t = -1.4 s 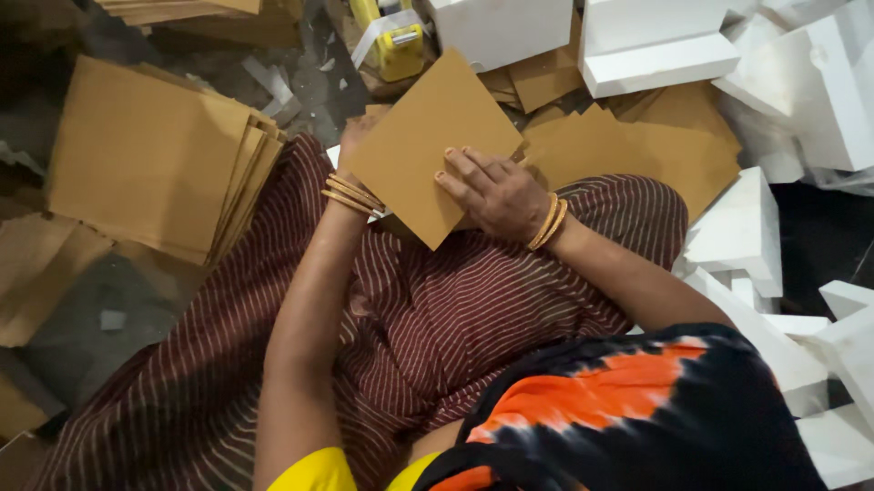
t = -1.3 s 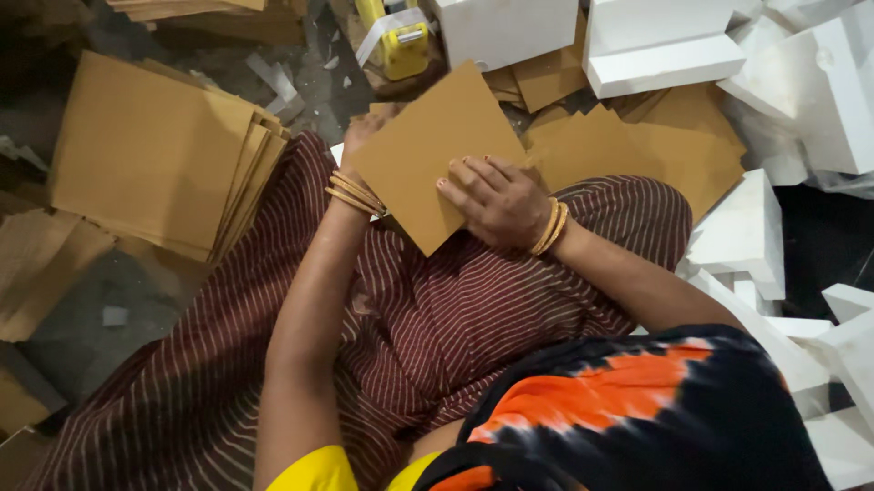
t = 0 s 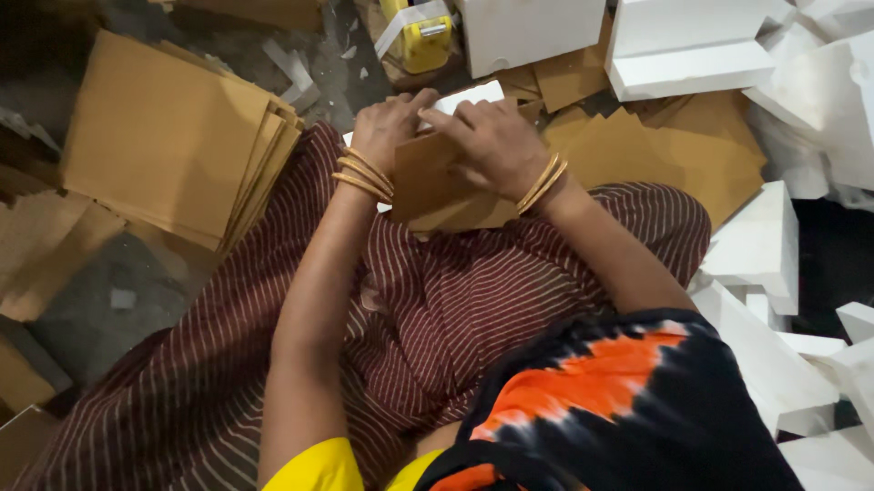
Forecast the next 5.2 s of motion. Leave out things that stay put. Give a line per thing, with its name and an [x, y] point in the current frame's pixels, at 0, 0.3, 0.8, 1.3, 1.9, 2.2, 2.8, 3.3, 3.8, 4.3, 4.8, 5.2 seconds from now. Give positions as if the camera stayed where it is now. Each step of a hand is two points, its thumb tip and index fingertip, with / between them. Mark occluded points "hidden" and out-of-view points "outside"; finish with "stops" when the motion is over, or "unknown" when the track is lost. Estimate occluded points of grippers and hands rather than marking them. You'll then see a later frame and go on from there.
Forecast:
white L-shaped foam piece: [457, 104] [454, 106] [463, 98] [443, 106] [434, 110] [417, 112] [422, 113] [425, 108] [413, 104] [422, 99] [421, 93] [421, 89]
brown cardboard sheet: [437, 175] [435, 173] [434, 169] [441, 154] [436, 157] [427, 160] [429, 160] [430, 155] [421, 150] [435, 143] stops
left hand: [439, 127]/[431, 99] [437, 125]/[431, 94] [417, 126]/[417, 110] [408, 129]/[416, 99] [399, 141]/[403, 92] [375, 148]/[343, 100] [388, 148]/[360, 114] [388, 147]/[373, 117] [352, 129]/[363, 94] [404, 115]/[403, 84] stops
right hand: [455, 167]/[425, 110] [457, 149]/[431, 124] [427, 137]/[399, 121] [474, 136]/[510, 38] [465, 127]/[476, 84] [460, 129]/[473, 81] [459, 136]/[494, 53] [463, 123]/[480, 83] [449, 120]/[474, 73] [492, 64]/[476, 41] [456, 91]/[455, 96] [461, 109]/[466, 100]

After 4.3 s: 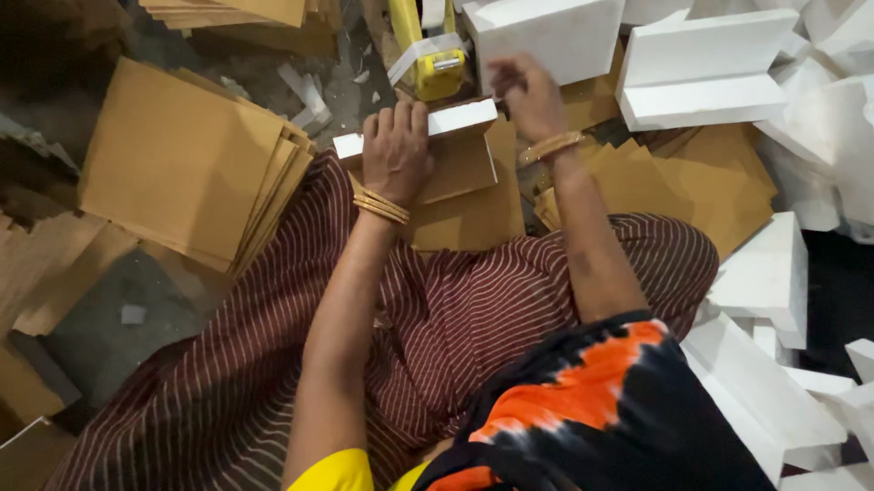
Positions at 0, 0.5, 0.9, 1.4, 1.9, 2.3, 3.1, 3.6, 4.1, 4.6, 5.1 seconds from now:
white L-shaped foam piece: [437, 123] [436, 117] [435, 113] [441, 123] [442, 129] [451, 148] [458, 127] [496, 112] [492, 106] [489, 110] [476, 115]
brown cardboard sheet: [448, 165] [446, 162] [444, 160] [450, 166] [449, 170] [457, 187] [462, 170] [455, 170] [516, 149] [471, 164] [480, 166]
left hand: [419, 138]/[419, 109] [422, 133]/[417, 108] [424, 136]/[417, 105] [426, 140]/[425, 110] [423, 147]/[428, 113] [434, 159]/[441, 128] [394, 153]/[402, 120] [423, 135]/[434, 106] [452, 133]/[435, 110] [445, 145]/[429, 109] [447, 149]/[425, 102]
right hand: [505, 92]/[490, 70] [470, 116]/[468, 121] [474, 132]/[479, 124] [475, 92]/[467, 91] [461, 107]/[464, 107] [486, 128]/[480, 110] [523, 68]/[505, 52] [461, 137]/[463, 136] [458, 149]/[454, 145] [472, 110]/[484, 109] [448, 76]/[463, 85]

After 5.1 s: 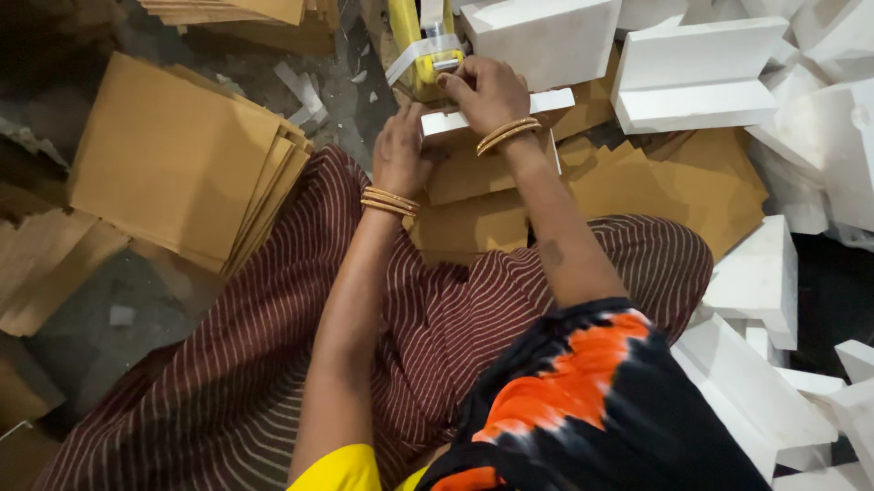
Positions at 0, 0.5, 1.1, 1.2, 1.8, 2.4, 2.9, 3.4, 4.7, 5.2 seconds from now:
white L-shaped foam piece: [471, 117] [476, 128] [478, 133] [479, 134] [474, 125] [437, 136] [433, 133] [428, 123] [429, 127] [450, 156]
brown cardboard sheet: [475, 169] [479, 171] [482, 183] [483, 185] [468, 165] [447, 174] [447, 172] [439, 168] [443, 169] [455, 198]
left hand: [441, 152]/[420, 104] [438, 160]/[422, 135] [454, 165]/[443, 123] [453, 162]/[445, 127] [437, 153]/[414, 104] [406, 158]/[410, 131] [425, 159]/[413, 131] [412, 153]/[410, 117] [423, 157]/[415, 124] [441, 163]/[440, 140]
right hand: [443, 78]/[458, 87] [437, 110]/[449, 110] [444, 114]/[450, 114] [442, 115]/[447, 111] [485, 141]/[466, 106] [490, 192]/[504, 186] [439, 36]/[437, 44] [471, 160]/[467, 156] [448, 89]/[441, 90] [474, 138]/[471, 126]

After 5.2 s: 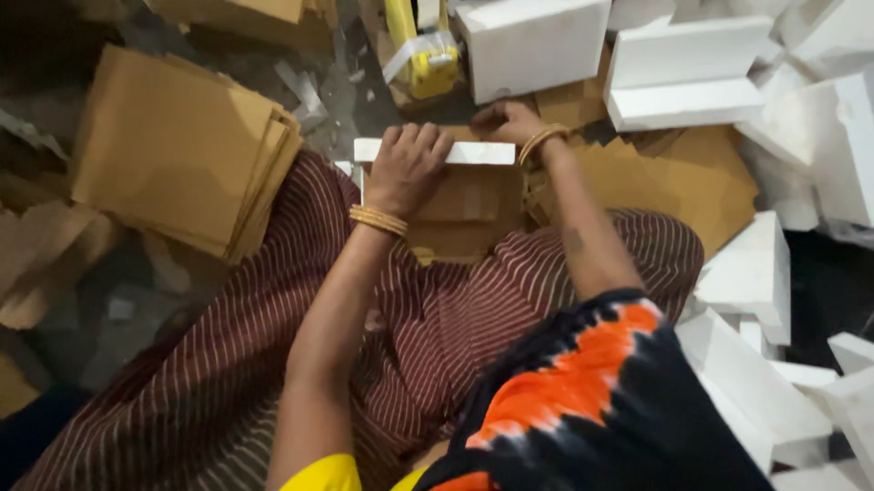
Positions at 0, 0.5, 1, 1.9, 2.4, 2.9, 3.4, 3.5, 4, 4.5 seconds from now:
white L-shaped foam piece: [453, 153] [454, 128] [442, 117] [480, 90] [465, 102] [473, 112] [481, 142] [471, 141] [476, 138] [489, 128]
brown cardboard sheet: [457, 195] [461, 175] [449, 161] [498, 137] [453, 154] [470, 157] [472, 174] [469, 173] [465, 172] [474, 165]
left hand: [444, 160]/[443, 137] [391, 148]/[400, 118] [390, 146]/[397, 110] [439, 114]/[424, 90] [414, 137]/[417, 102] [412, 133]/[416, 105] [411, 141]/[418, 118] [413, 140]/[418, 117] [446, 154]/[437, 92] [431, 150]/[404, 106]
right hand: [477, 135]/[475, 122] [500, 138]/[501, 110] [439, 34]/[439, 40] [438, 132]/[435, 137] [450, 81]/[461, 73] [437, 96]/[449, 97] [460, 99]/[470, 76] [463, 123]/[472, 94] [492, 150]/[471, 110] [518, 147]/[501, 97]

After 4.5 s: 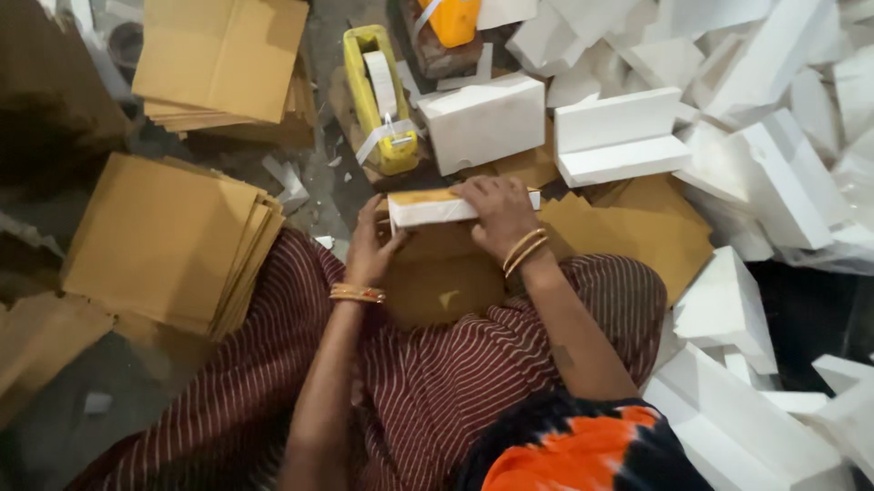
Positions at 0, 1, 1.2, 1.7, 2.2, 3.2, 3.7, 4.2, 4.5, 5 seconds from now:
white L-shaped foam piece: [620, 138] [620, 138] [622, 144] [616, 147] [613, 144] [404, 251] [420, 231] stops
creased brown cardboard sheet: [440, 284] [440, 284] [453, 255] [439, 244] [430, 236] [422, 293] [433, 282] [430, 287] [424, 286] hidden
left hand: [404, 232]/[378, 197] [407, 249]/[396, 216] [419, 252]/[411, 202] [403, 255]/[393, 196] [386, 243]/[375, 202] [398, 248]/[385, 218] [396, 222]/[397, 188] [397, 224]/[373, 204] [397, 227]/[379, 198] [399, 224]/[385, 201]
right hand: [480, 223]/[459, 184] [556, 162]/[576, 131] [616, 155]/[634, 104] [624, 131]/[633, 115] [619, 147]/[612, 99] [422, 240]/[405, 193] [447, 219]/[454, 175] [453, 197]/[459, 169] [447, 200]/[449, 174] [528, 167]/[535, 154]

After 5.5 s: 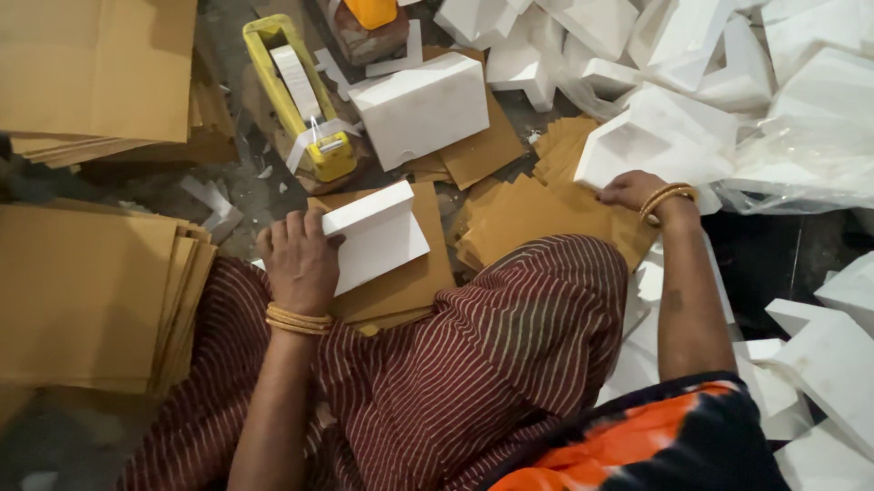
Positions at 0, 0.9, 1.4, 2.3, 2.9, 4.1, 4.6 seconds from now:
white L-shaped foam piece: [363, 237] [364, 236] [363, 235] [366, 234] [367, 233] [353, 212] [334, 215]
brown cardboard sheet: [615, 218] [615, 218] [615, 218] [621, 177] [623, 165] [337, 284] [330, 276]
white angled foam block: [649, 147] [649, 147] [649, 147] [684, 161] [703, 151] [655, 171] [655, 171]
left hand: [338, 236]/[318, 212] [334, 235]/[314, 212] [330, 237]/[314, 213] [337, 234]/[317, 212] [336, 235]/[317, 212] [334, 237]/[316, 214] [314, 246]/[303, 212]
right hand: [601, 197]/[606, 197] [612, 202]/[622, 181] [614, 214]/[616, 164] [618, 213]/[611, 187] [620, 187]/[654, 150] [357, 238]/[334, 229] [351, 240]/[331, 195]

